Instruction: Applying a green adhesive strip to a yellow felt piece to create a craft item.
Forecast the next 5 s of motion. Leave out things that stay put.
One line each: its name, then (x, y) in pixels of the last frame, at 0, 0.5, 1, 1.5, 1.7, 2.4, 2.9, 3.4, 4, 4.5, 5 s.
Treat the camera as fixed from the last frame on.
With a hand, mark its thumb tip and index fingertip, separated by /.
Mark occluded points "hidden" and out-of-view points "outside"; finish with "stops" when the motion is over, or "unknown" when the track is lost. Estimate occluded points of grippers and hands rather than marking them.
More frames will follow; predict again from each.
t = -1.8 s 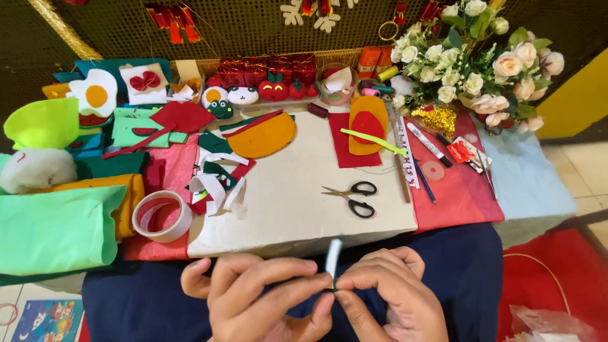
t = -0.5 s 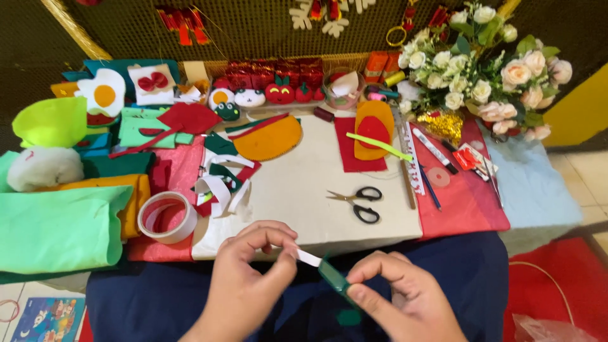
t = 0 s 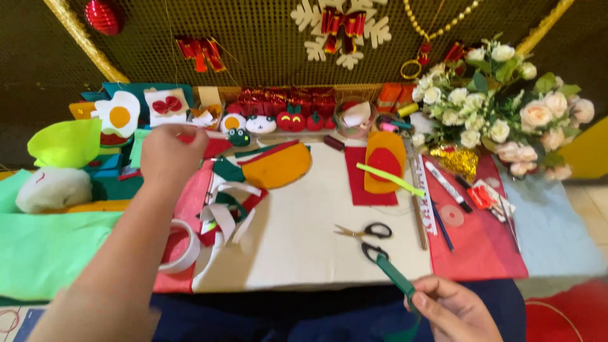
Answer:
green adhesive felt strip: (407, 289) (412, 266) (408, 258) (399, 261) (400, 249) (378, 260) (375, 262) (374, 262) (373, 265) (377, 259) (413, 244)
yellow stitched half-round felt piece: (278, 166) (278, 166) (285, 161) (313, 233) (312, 237) (309, 237) (309, 237) (309, 237) (309, 237) (309, 237) (307, 229)
white tape backing paper: (242, 180) (208, 119) hidden hidden hidden hidden hidden hidden hidden hidden hidden
left hand: (199, 131)/(199, 136) (204, 118)/(202, 116) (289, 181)/(276, 179) (306, 254)/(304, 262) (295, 263)/(294, 227) (288, 251)/(269, 217) (275, 225)/(276, 230) (210, 145)/(207, 154) (192, 110)/(198, 106) (215, 97)/(199, 92) (334, 293)/(323, 230)
right hand: (416, 296)/(410, 295) (425, 279)/(417, 276) (421, 268)/(416, 263) (401, 260)/(386, 253) (403, 241)/(379, 233) (380, 249)/(342, 249) (376, 250)/(342, 254) (374, 253)/(342, 256) (346, 280)/(347, 275) (381, 259)/(344, 262) (415, 239)/(370, 231)

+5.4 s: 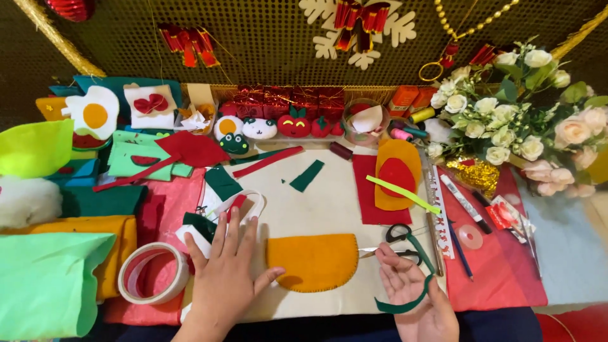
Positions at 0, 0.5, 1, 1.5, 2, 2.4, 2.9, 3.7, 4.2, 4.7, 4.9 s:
green adhesive felt strip: (428, 280) (363, 298) (351, 301) (347, 306) (354, 324) (354, 305) (360, 310) (362, 311) (371, 323) (382, 316) (383, 317)
left hand: (285, 267)/(255, 218) (352, 309)/(351, 309) (349, 314)/(348, 318) (345, 303)/(347, 305) (346, 335)/(342, 341) (331, 290)/(360, 297) (370, 328)/(370, 286) (369, 313)/(363, 315) (376, 325)/(380, 324) (376, 341)/(387, 302) outside/(388, 301)
right hand: (434, 271)/(386, 256) (369, 306)/(368, 266) (357, 312)/(370, 265) (406, 313)/(369, 271) (375, 301)/(370, 293) (399, 298)/(402, 298) (390, 315)/(399, 318) (373, 333)/(384, 290) (387, 318)/(385, 322) (389, 315)/(390, 332) (386, 317)/(389, 333)

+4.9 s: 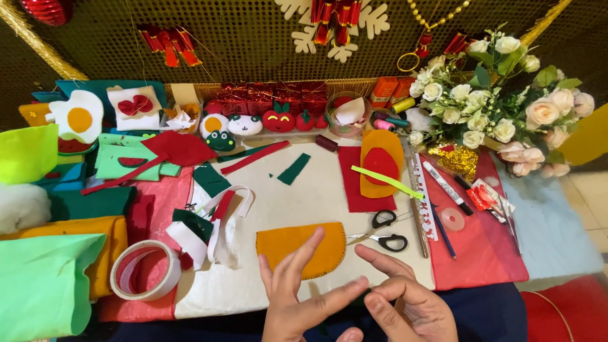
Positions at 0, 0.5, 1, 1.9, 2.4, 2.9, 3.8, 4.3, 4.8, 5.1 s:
green adhesive felt strip: (365, 295) (368, 293) (364, 295) (347, 293) (353, 282) (329, 270) (324, 266) (319, 258) (302, 255) (302, 256)
left hand: (358, 321)/(369, 280) (359, 327)/(373, 280) (358, 331)/(365, 275) (345, 320)/(319, 250) (348, 323)/(323, 281) (285, 282)/(281, 257) (285, 282)/(280, 251) (267, 263)/(269, 262) (260, 261)/(263, 260) (261, 263)/(256, 251)
right hand: (369, 296)/(372, 312) (371, 294)/(367, 306) (372, 295)/(369, 307) (387, 288)/(386, 296) (402, 279)/(400, 291) (389, 260)/(384, 263) (367, 258)/(366, 255) (368, 255)/(364, 251) (341, 253)/(344, 253) (343, 254)/(345, 256)

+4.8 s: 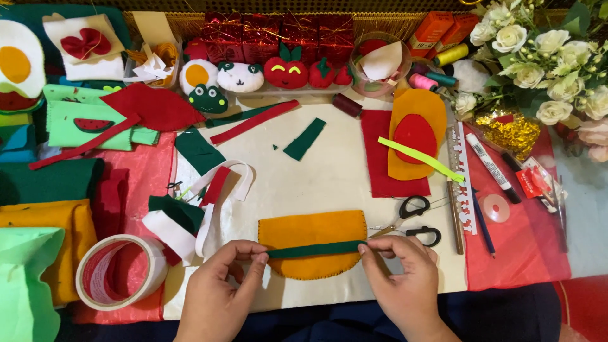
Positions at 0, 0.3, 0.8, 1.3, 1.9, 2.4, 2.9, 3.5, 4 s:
left hand: (264, 258)/(267, 254) (265, 261)/(259, 244) (267, 258)/(253, 236) (267, 253)/(252, 234) (270, 254)/(250, 233) (270, 254)/(249, 232) (271, 255)/(250, 234) (261, 259)/(241, 234) (271, 258)/(256, 231)
right hand: (362, 249)/(366, 249) (363, 249)/(367, 253) (362, 248)/(365, 248) (361, 246)/(366, 246) (360, 246)/(365, 245) (360, 245)/(366, 245) (359, 246)/(366, 247) (380, 240)/(385, 235) (367, 245)/(369, 235)

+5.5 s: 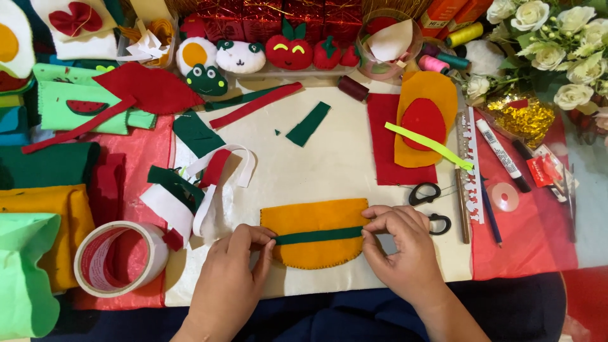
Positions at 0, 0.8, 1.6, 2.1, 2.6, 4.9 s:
left hand: (271, 246)/(264, 247) (273, 246)/(259, 237) (244, 236)/(236, 223) (280, 252)/(278, 229) (328, 284)/(314, 236) (381, 297)/(375, 229)
right hand: (367, 235)/(368, 232) (365, 233)/(365, 233) (380, 236)/(377, 223) (366, 232)/(377, 206) (348, 283)/(332, 233) unknown

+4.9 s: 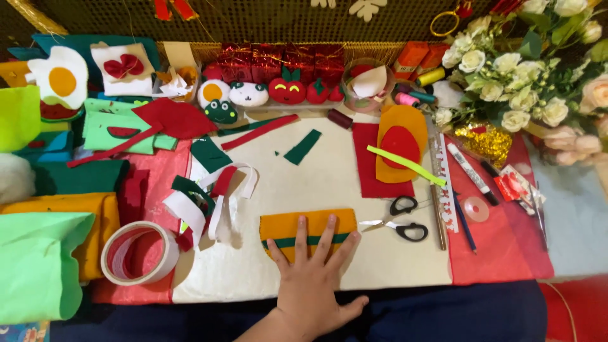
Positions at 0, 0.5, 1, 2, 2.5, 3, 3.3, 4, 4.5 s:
left hand: (367, 300)/(356, 230) (295, 252)/(295, 233) (300, 252)/(296, 229) (302, 245)/(297, 239) (302, 245)/(299, 237) (302, 246)/(301, 238) (311, 282)/(305, 236) (314, 283)/(297, 230) (292, 254)/(290, 240)

